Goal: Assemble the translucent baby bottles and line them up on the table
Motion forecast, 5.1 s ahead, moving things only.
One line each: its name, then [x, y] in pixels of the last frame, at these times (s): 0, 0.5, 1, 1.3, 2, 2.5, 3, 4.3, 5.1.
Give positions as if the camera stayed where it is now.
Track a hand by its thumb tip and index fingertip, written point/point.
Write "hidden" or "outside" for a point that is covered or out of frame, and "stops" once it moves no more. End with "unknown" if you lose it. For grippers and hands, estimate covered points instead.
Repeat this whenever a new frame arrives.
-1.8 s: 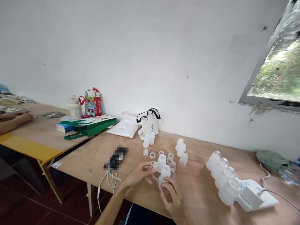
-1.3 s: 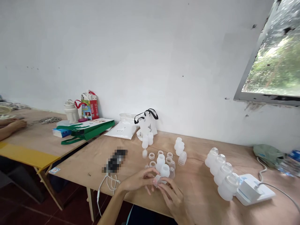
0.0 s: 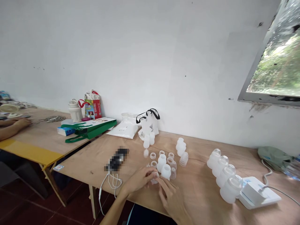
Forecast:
translucent screw collar ring: [155, 179] [156, 178] [156, 175] [155, 173] [158, 176] [161, 177] [163, 181] [161, 186] [162, 187]
clear silicone nipple: [155, 176] [156, 175] [157, 172] [155, 170] [157, 173] [161, 175] [162, 179] [160, 184] [161, 186]
left hand: [160, 174]/[157, 180] [160, 173]/[159, 179] [159, 170]/[159, 175] [158, 168]/[157, 172] [160, 174]/[163, 173] [163, 173]/[165, 175] [165, 177]/[165, 181] [157, 188]/[155, 188] [156, 188]/[158, 187]
right hand: [163, 187]/[154, 178] [164, 187]/[154, 179] [164, 187]/[156, 174] [162, 187]/[155, 173] [163, 186]/[158, 173] [162, 182]/[162, 174] [165, 182]/[161, 179] [162, 188]/[159, 189] [161, 187]/[160, 186]

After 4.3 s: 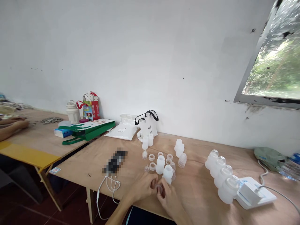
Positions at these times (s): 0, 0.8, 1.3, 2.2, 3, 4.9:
translucent screw collar ring: [159, 187] [160, 189] [161, 186] [163, 180] stops
clear silicone nipple: [159, 186] [160, 188] [161, 185] [163, 179] stops
left hand: [156, 190]/[153, 189] [155, 190]/[156, 189] [148, 167]/[148, 167] [163, 181]/[161, 183] [160, 183]/[162, 181] [164, 179]/[164, 183]
right hand: [161, 190]/[158, 190] [160, 189]/[158, 188] [160, 183]/[156, 181] [162, 178]/[162, 182] [163, 180]/[163, 184] unknown

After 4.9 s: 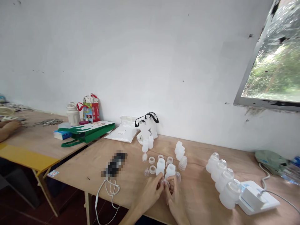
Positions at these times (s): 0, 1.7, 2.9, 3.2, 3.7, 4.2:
translucent baby bottle body: [171, 171] [171, 171] [171, 171] [171, 171] [169, 175] [168, 180]
translucent screw collar ring: [165, 183] [161, 178] [164, 180] [174, 179] stops
clear silicone nipple: [165, 182] [161, 180] [166, 180] [175, 180] stops
left hand: [164, 183]/[164, 186] [163, 179]/[159, 176] [168, 186]/[164, 177] [166, 188]/[165, 174] [169, 190]/[167, 171] [171, 194]/[171, 175]

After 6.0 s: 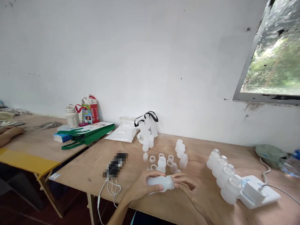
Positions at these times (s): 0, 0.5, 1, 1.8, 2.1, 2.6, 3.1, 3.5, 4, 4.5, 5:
translucent baby bottle body: [159, 183] [160, 198] [161, 181] [160, 183] [160, 186] [157, 194] [157, 193] [159, 184] [156, 189] [157, 196] [159, 186]
translucent screw collar ring: [171, 182] [174, 192] [171, 182] [170, 183] [169, 186] [169, 187] [169, 187] [169, 185] [167, 187] [169, 190] [169, 186]
clear silicone nipple: [176, 182] [180, 190] [176, 182] [174, 183] [174, 185] stops
left hand: [165, 190]/[165, 178] [166, 190]/[170, 187] [168, 191]/[165, 178] [167, 188]/[165, 179] [168, 190]/[165, 184] [165, 182]/[165, 188] [166, 184]/[165, 184] [168, 194]/[165, 182] [165, 190]/[164, 184] [164, 185]/[164, 188] [167, 193]/[164, 182]
right hand: [176, 184]/[172, 183] [180, 190]/[176, 191] [175, 182]/[173, 183] [174, 185]/[169, 184] [175, 188]/[170, 188] [178, 190]/[170, 190] [176, 190]/[170, 188] [172, 184]/[168, 182] [173, 190]/[170, 195] [181, 192]/[172, 200] [173, 187]/[169, 186]

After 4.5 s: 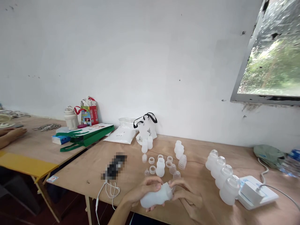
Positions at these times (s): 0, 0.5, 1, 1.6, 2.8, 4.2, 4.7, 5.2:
translucent baby bottle body: [155, 197] [158, 187] [160, 184] [160, 189] [159, 185] [161, 184] [158, 180] [159, 191]
translucent screw collar ring: [168, 191] [167, 187] [169, 182] [169, 188] [168, 184] [169, 183] [160, 174] [160, 182]
clear silicone nipple: [173, 189] [172, 187] [174, 182] [173, 187] [173, 184] [174, 181] [160, 173] [160, 180]
left hand: [163, 186]/[163, 189] [166, 194]/[163, 183] [166, 190]/[165, 178] [163, 205]/[162, 183] [164, 202]/[161, 182] [167, 199]/[164, 180] [161, 188]/[162, 171] [163, 198]/[163, 184]
right hand: [179, 193]/[171, 201] [172, 188]/[168, 187] [169, 186]/[167, 178] [167, 193]/[164, 184] [170, 182]/[169, 186] [176, 177]/[176, 187] [196, 168]/[196, 166] [200, 180]/[198, 178]

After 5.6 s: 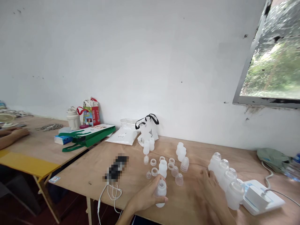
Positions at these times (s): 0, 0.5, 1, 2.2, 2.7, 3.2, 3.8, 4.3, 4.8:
translucent baby bottle body: [161, 194] [161, 194] [161, 193] [165, 192] [166, 183] [163, 181] [161, 181] [164, 183] [165, 187]
translucent screw collar ring: [162, 186] [162, 185] [162, 184] [168, 186] [174, 180] [173, 179] [172, 182] [174, 183] [175, 186]
clear silicone nipple: [162, 184] [162, 183] [162, 183] [170, 185] [180, 177] [179, 178] [177, 181] [180, 184] [181, 186]
clear dome bottle cap: [180, 180] [180, 180] [180, 180] [180, 184] [185, 173] [188, 173] [178, 181] [180, 184] [180, 185]
left hand: [166, 204]/[164, 188] [166, 204]/[164, 188] [166, 204]/[164, 187] [167, 209]/[169, 189] [171, 196]/[169, 180] [167, 190]/[167, 174] [168, 188]/[165, 178] [172, 191]/[166, 180] [175, 198]/[170, 185]
right hand: [201, 182]/[199, 179] [195, 180]/[192, 171] [190, 180]/[189, 168] [179, 182]/[177, 179] [187, 174]/[185, 170] [190, 175]/[187, 170] [176, 186]/[175, 179] [178, 188]/[177, 183] [177, 194]/[175, 185]

